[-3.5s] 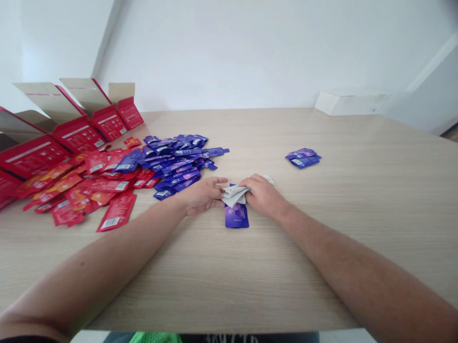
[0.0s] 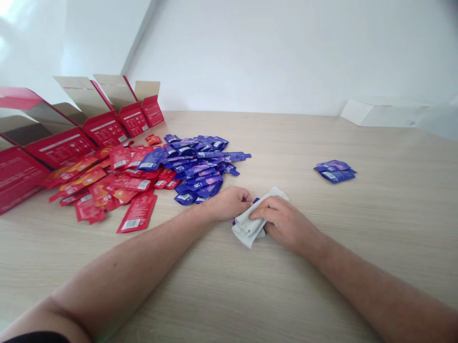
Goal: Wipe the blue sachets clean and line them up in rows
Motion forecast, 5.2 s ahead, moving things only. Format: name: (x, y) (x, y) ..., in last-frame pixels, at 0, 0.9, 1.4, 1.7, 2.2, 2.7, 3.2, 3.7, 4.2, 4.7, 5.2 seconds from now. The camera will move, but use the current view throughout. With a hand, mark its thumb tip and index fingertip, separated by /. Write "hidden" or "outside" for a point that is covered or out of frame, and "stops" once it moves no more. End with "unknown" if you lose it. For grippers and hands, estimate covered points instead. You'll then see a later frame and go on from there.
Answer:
folded white wipe: (253, 220) (246, 237) (256, 217) (254, 220) (246, 233) (255, 219) (246, 232) (256, 219) (249, 228) (256, 217) (249, 228)

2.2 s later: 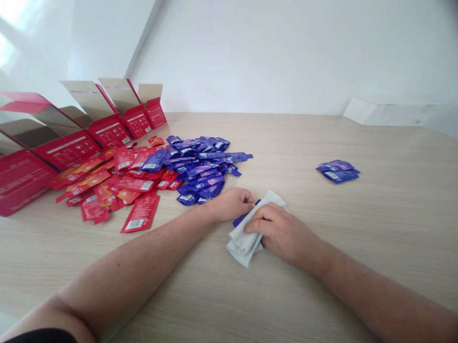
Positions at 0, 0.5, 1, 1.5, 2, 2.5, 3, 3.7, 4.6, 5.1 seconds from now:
folded white wipe: (248, 233) (257, 219) (248, 233) (258, 219) (251, 229) (258, 217) (251, 228) (253, 222) (251, 226) (256, 219)
blue sachet: (239, 220) (240, 226) (239, 220) (241, 227) (240, 218) (242, 226) (240, 218) (257, 202) (240, 216) (238, 218)

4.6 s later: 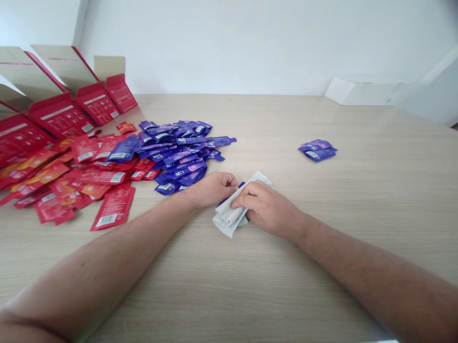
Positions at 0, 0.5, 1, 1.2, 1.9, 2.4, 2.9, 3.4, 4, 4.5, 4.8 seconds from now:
folded white wipe: (234, 210) (238, 203) (237, 204) (234, 211) (234, 213) (240, 201) (234, 209) (239, 203) (268, 162) (267, 164) (264, 166)
blue sachet: (223, 201) (221, 204) (220, 205) (222, 203) (223, 203) (224, 210) (241, 185) (221, 205) (237, 183) (247, 197) (244, 203)
left hand: (239, 191)/(235, 195) (239, 191)/(236, 195) (239, 191)/(236, 196) (239, 191)/(236, 196) (238, 192)/(235, 195) (238, 191)/(236, 195) (239, 192)/(236, 195) (238, 191)/(236, 195) (235, 178)/(233, 181) (247, 209)/(241, 194) (242, 214)/(236, 192)
right hand: (248, 206)/(234, 206) (250, 203)/(236, 203) (249, 204)/(236, 204) (248, 206)/(235, 206) (248, 206)/(235, 207) (250, 203)/(236, 203) (248, 205)/(236, 206) (249, 204)/(236, 204) (276, 167)/(269, 161) stops

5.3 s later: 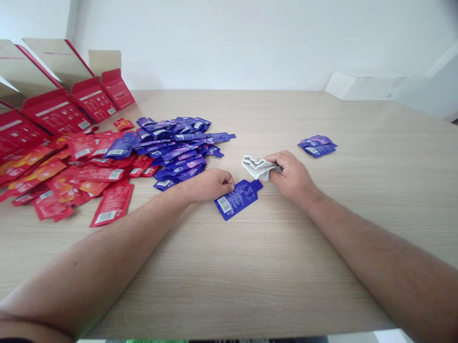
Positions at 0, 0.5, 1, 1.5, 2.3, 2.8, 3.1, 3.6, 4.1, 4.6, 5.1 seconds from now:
folded white wipe: (258, 168) (231, 213) (242, 193) (232, 208) (237, 211) (243, 193) (239, 196) (230, 209) (235, 201) (235, 202) (236, 206)
blue sachet: (238, 198) (225, 197) (227, 203) (224, 196) (229, 198) (228, 204) (222, 198) (237, 183) (240, 181) (240, 181) (226, 195)
right hand: (270, 169)/(262, 163) (241, 207)/(232, 210) (248, 198)/(234, 199) (246, 202)/(232, 203) (251, 204)/(237, 209) (250, 196)/(236, 196) (248, 198)/(232, 199) (243, 204)/(229, 205) (245, 202)/(229, 203) (246, 201)/(231, 202) (247, 204)/(232, 206)

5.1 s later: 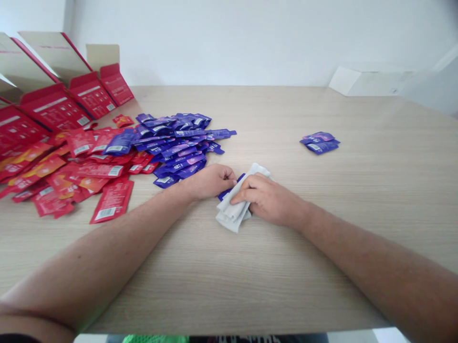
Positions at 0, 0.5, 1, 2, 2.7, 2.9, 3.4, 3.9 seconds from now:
folded white wipe: (237, 203) (233, 201) (230, 205) (234, 209) (243, 204) (245, 199) (234, 196) (228, 205)
blue sachet: (227, 192) (242, 177) (240, 178) (229, 192) (230, 194) (231, 193) hidden hidden
right hand: (248, 201)/(233, 203) (243, 201)/(228, 201) (238, 206)/(224, 204) (243, 207)/(231, 209) (254, 202)/(241, 209) (255, 200)/(242, 206) (244, 200)/(230, 200) (238, 204)/(224, 203)

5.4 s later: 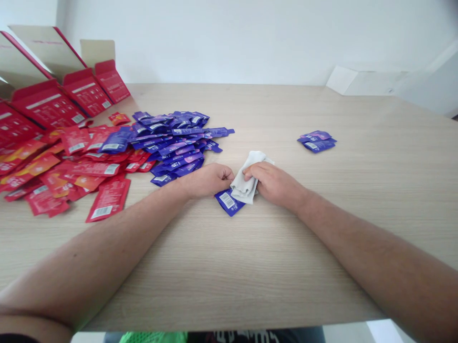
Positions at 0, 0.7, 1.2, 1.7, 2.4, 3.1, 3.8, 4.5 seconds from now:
folded white wipe: (247, 179) (240, 187) (243, 184) (241, 186) (288, 173) (248, 183) (267, 159) (268, 157)
blue sachet: (230, 199) (231, 170) hidden hidden hidden hidden hidden hidden
blue sachet: (315, 137) (315, 137) (315, 137) (315, 137) (323, 134) (311, 124) (242, 169) (241, 189)
left hand: (232, 186)/(231, 190) (225, 166)/(222, 171) (168, 125)/(170, 129) (225, 146)/(227, 144) (323, 141)/(317, 127) (304, 131)/(301, 124) (227, 176)/(231, 176) (242, 200)/(237, 182)
right hand: (259, 183)/(246, 184) (257, 185)/(244, 183) (261, 180)/(249, 177) (254, 184)/(243, 181) (250, 175)/(239, 165) (250, 178)/(242, 171) (279, 159)/(274, 155) (279, 158)/(274, 154)

